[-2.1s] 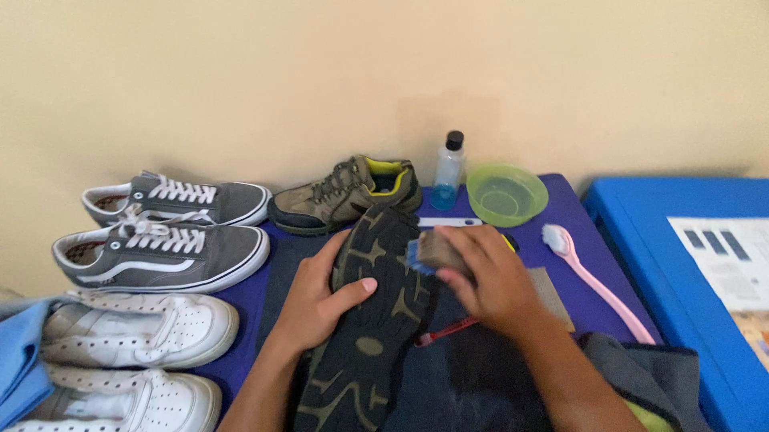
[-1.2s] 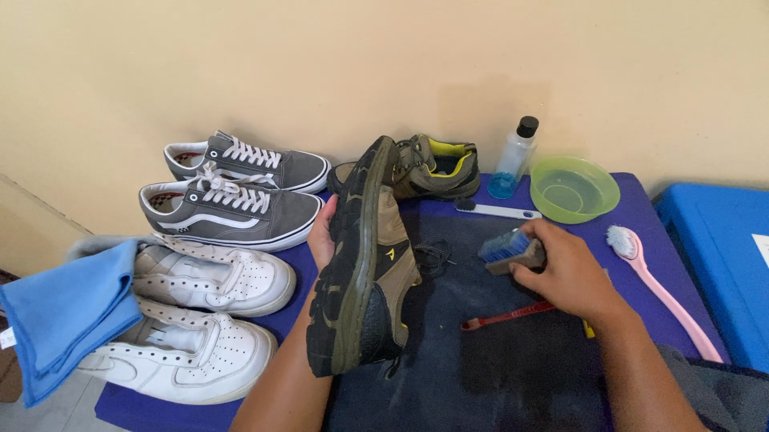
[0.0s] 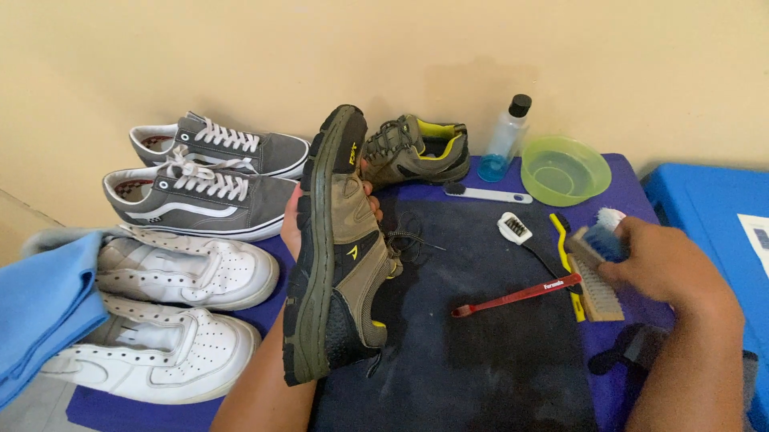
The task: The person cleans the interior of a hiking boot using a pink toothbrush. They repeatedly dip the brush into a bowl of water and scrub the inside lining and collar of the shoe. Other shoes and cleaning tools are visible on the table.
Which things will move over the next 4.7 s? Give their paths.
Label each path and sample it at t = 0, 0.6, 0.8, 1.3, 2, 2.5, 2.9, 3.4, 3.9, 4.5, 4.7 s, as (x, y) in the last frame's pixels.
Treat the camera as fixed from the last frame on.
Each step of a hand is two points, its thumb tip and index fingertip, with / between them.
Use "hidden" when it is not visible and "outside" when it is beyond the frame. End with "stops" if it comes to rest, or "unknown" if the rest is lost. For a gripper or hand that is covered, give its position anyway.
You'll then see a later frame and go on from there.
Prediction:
olive hiking shoe with yellow lining: (336, 246) (380, 213) (381, 197) (417, 198) (404, 253) (418, 216) (403, 239) (412, 258) (416, 262) stops
wooden brush with blue bristles: (597, 248) (622, 255) stops
long pink brush: (613, 221) (613, 221) (613, 221) (613, 221) (613, 221) (613, 221) (613, 221) (613, 221) (652, 274) (617, 186) (597, 188)
left hand: (301, 184)/(363, 165) (331, 187)/(345, 161) (348, 204)/(340, 159) (332, 201)/(327, 156) (278, 224)/(310, 135) (340, 188)/(406, 181) (411, 238)/(370, 172) (396, 229)/(392, 212) (412, 231)/(395, 228) (412, 238)/(394, 228) (412, 241)/(396, 228)
right hand: (604, 272)/(618, 249) (498, 272)/(486, 237) (445, 320)/(452, 223) (499, 242)/(499, 205) (488, 362)/(551, 275) (439, 306)/(479, 283) (414, 305)/(434, 262) (479, 291)/(477, 244) (669, 295)/(676, 293) (660, 215)/(643, 192) (634, 213)/(623, 197)

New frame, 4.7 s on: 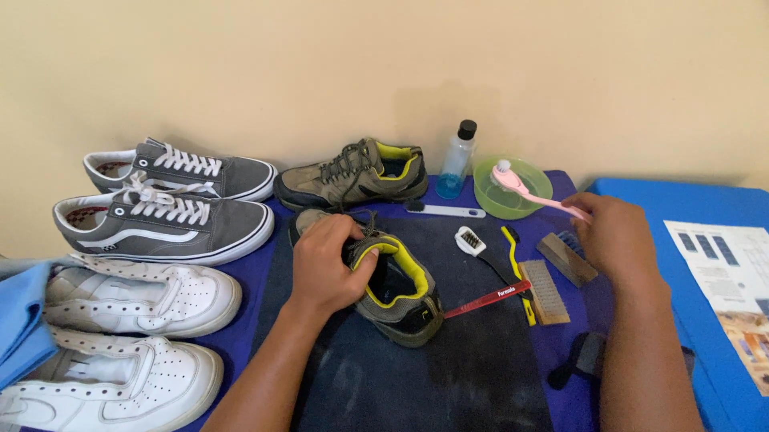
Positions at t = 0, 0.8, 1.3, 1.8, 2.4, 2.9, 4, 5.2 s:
long pink brush: (543, 199) (538, 200) (541, 196) (543, 193) (539, 197) (539, 190) (562, 191) (564, 191)
left hand: (373, 253)/(358, 241) (372, 248)/(356, 240) (372, 247)/(355, 240) (373, 250)/(356, 240) (373, 251)/(356, 240) (373, 251)/(357, 240) (373, 252)/(357, 240) (380, 248)/(384, 228)
right hand: (575, 221)/(565, 206) (575, 216)/(561, 204) (578, 217)/(565, 202) (576, 216)/(567, 200) (574, 219)/(563, 206) (578, 215)/(562, 199) (596, 227)/(579, 213) (600, 223)/(593, 203)

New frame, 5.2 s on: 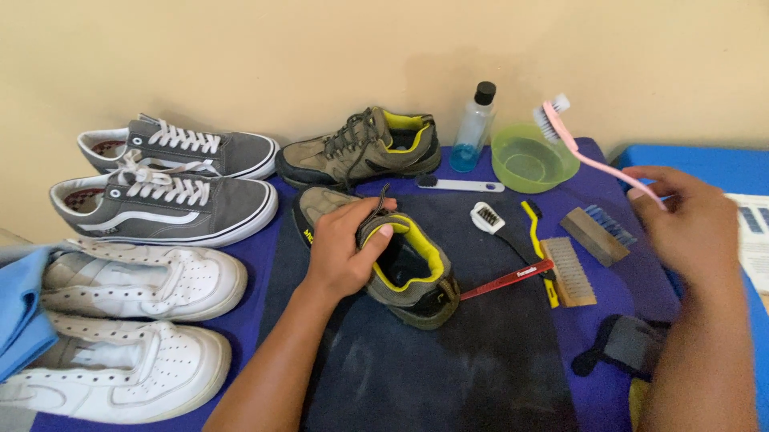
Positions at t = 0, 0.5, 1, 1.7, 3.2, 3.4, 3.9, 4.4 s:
long pink brush: (595, 161) (480, 247) (424, 267) (421, 265) (423, 268) (422, 268) (420, 267) hidden
left hand: (388, 229)/(393, 207) (389, 221)/(387, 201) (386, 219)/(392, 205) (386, 213)/(394, 204) (381, 211)/(391, 204) stops
right hand: (634, 196)/(627, 174) (548, 257)/(514, 238) (466, 276)/(458, 264) (468, 275)/(458, 282) (466, 265)/(478, 282) (399, 243)/(412, 253) (466, 265)/(474, 278) (404, 243)/(412, 248)

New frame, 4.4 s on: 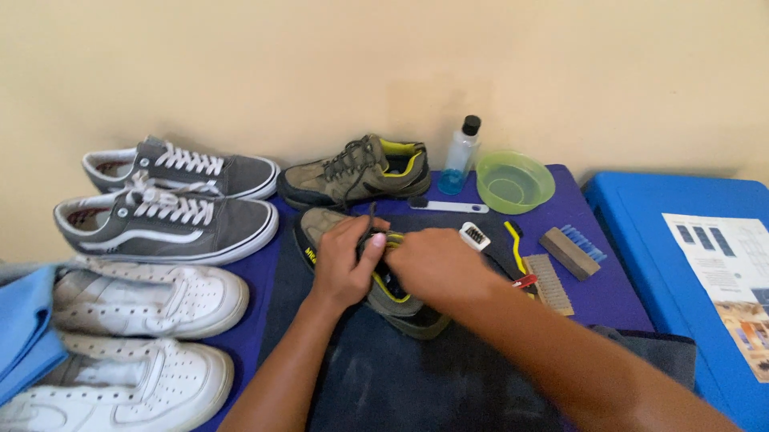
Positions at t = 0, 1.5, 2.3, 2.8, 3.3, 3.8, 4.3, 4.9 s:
long pink brush: hidden (398, 260) (419, 284) (420, 285) (422, 285) (414, 283) (432, 285) (470, 262)
left hand: (379, 233)/(390, 230) (382, 230)/(393, 231) (385, 230)/(393, 231) (382, 229)/(393, 229) (384, 231)/(395, 231) (388, 232)/(396, 233) (401, 285)/(402, 228) (421, 294)/(390, 222)
right hand: (403, 263)/(410, 268) (424, 269)/(424, 277) (460, 289)/(469, 298) (404, 259)/(412, 268) (456, 278)/(468, 297) (446, 264)/(458, 280) (467, 297)/(485, 304) (499, 279)/(470, 263)

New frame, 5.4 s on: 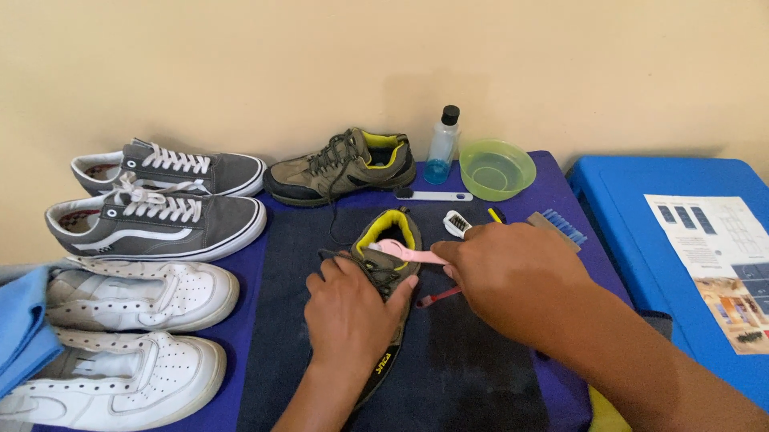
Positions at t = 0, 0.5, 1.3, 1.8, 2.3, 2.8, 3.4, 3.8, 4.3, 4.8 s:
olive hiking shoe with yellow lining: (375, 294) (364, 309) (360, 304) (355, 306) (354, 305) (353, 305) (352, 307) stops
long pink brush: (423, 256) (426, 266) (446, 262) (403, 265) (529, 177) (534, 180) (540, 181) (544, 188) (525, 206) (415, 273)
left hand: (417, 279)/(344, 266) (351, 200)/(373, 205) (356, 203)/(376, 196) (335, 211)/(362, 189) (341, 208)/(358, 202) (338, 212)/(360, 205) (341, 211)/(361, 205) stops
right hand: (453, 271)/(444, 259) (451, 305)/(458, 295) (523, 282)/(485, 269) (461, 267)/(440, 269) (602, 185)/(598, 192) (571, 183)/(580, 190) (593, 192)/(587, 218) (596, 202)/(589, 227) (589, 249)/(572, 268) (472, 315)/(468, 288)

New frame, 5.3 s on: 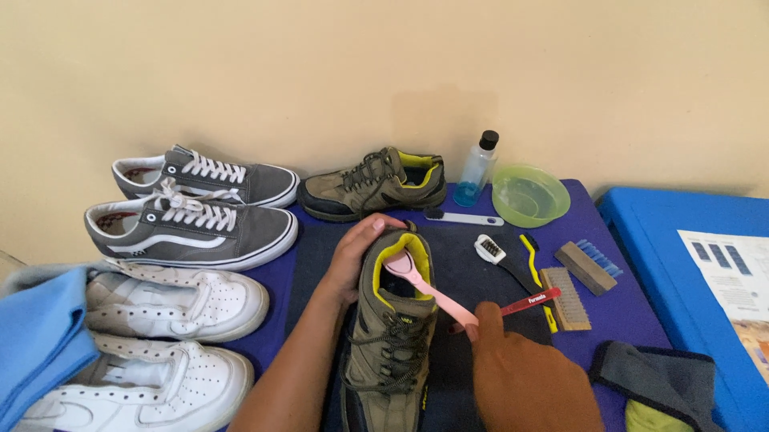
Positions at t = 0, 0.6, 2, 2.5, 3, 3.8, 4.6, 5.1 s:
long pink brush: (437, 295) (434, 306) (441, 293) (448, 319) (441, 305) (446, 319) (445, 300) (450, 286)
right hand: (465, 333)/(487, 340) (488, 340)/(467, 325) (490, 352)/(460, 310) (512, 359)/(457, 327) (497, 363)/(469, 325) (482, 312)/(486, 334) (477, 321)/(495, 318) (511, 333)/(461, 293)

